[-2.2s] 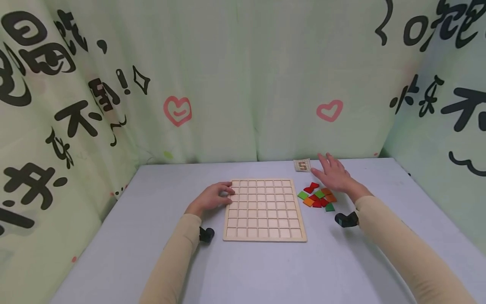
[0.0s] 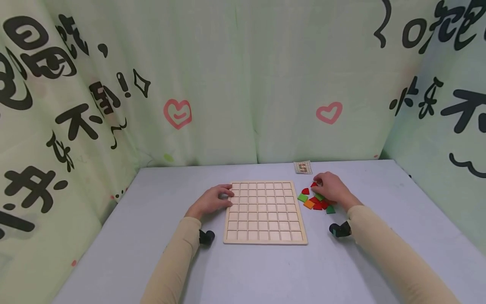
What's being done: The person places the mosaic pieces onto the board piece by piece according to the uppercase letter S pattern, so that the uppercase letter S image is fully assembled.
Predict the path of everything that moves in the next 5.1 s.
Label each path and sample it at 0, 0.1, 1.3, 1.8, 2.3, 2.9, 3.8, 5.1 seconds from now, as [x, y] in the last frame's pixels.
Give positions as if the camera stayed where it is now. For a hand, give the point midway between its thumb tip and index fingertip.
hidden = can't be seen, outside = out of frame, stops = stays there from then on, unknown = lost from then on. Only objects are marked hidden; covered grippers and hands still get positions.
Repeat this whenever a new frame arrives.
red quarter-circle tile: [314, 185] [314, 184] [289, 182] [276, 185] [270, 190] stops
right hand: [318, 184] [318, 185] [293, 182] [279, 187] [274, 189] [273, 191] [275, 189] [339, 189]

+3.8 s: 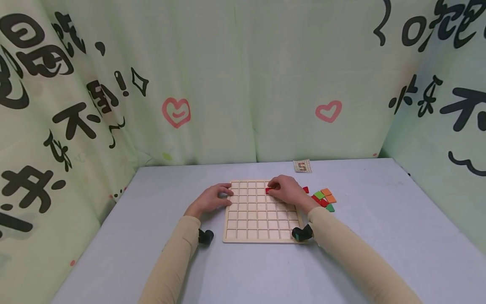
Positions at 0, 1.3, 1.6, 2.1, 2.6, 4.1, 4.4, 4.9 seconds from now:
orange square tile: [327, 192] [327, 192] [327, 192] [324, 191] [325, 189] [321, 185] [311, 184] [288, 184]
right hand: [275, 188] [338, 188] [334, 189] [330, 190] [330, 189] [324, 183] [314, 183] [291, 184]

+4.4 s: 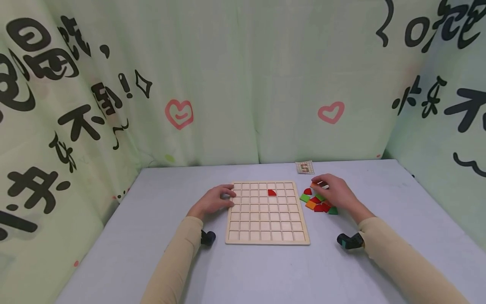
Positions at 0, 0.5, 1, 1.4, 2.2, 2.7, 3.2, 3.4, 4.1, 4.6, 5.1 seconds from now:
orange square tile: [314, 185] [291, 185] [272, 190] [264, 191] stops
right hand: [317, 184] [294, 185] [276, 189] [268, 191] [268, 191] [269, 189] [283, 183] [291, 182] [313, 186] stops

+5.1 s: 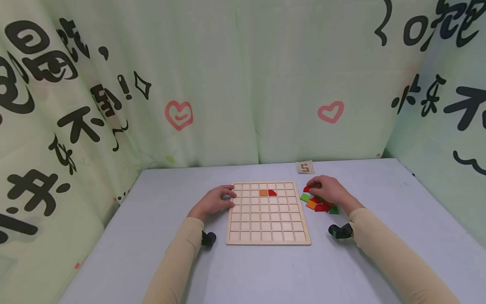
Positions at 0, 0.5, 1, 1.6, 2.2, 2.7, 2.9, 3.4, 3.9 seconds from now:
red quarter-circle tile: [307, 189] [307, 189] [307, 189] [307, 188] [305, 185] [288, 186] [279, 186] [264, 190] [256, 191]
right hand: [313, 187] [312, 187] [312, 187] [311, 187] [309, 185] [292, 185] [284, 185] [269, 188] [261, 190]

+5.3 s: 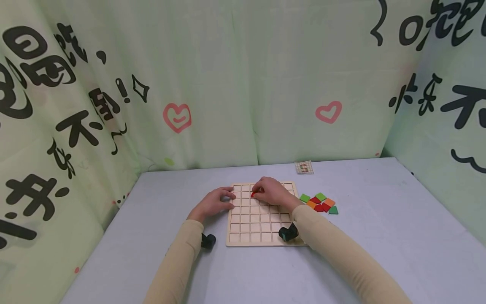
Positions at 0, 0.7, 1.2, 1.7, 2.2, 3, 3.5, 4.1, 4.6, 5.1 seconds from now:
light green square tile: [305, 198] [305, 198] [305, 198] [305, 198] [305, 198] [304, 195] [304, 195] [303, 190] [292, 187] [274, 192]
right hand: [260, 194] [263, 191] [281, 188] [306, 191] [310, 197] [309, 194] [308, 193] [308, 188] [296, 186] [279, 191]

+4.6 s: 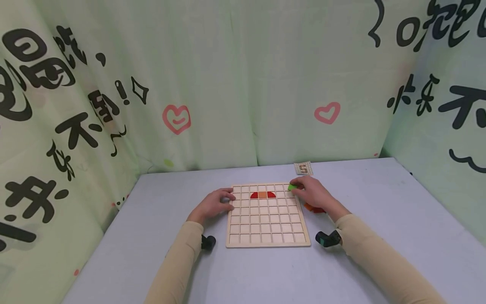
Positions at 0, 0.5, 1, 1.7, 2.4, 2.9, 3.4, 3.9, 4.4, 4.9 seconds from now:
light green square tile: [292, 187] [273, 193] [259, 197] [254, 201] stops
right hand: [296, 186] [279, 192] [264, 197] [259, 200] [259, 200] [264, 197] [282, 198] [316, 201] [335, 209] [337, 214]

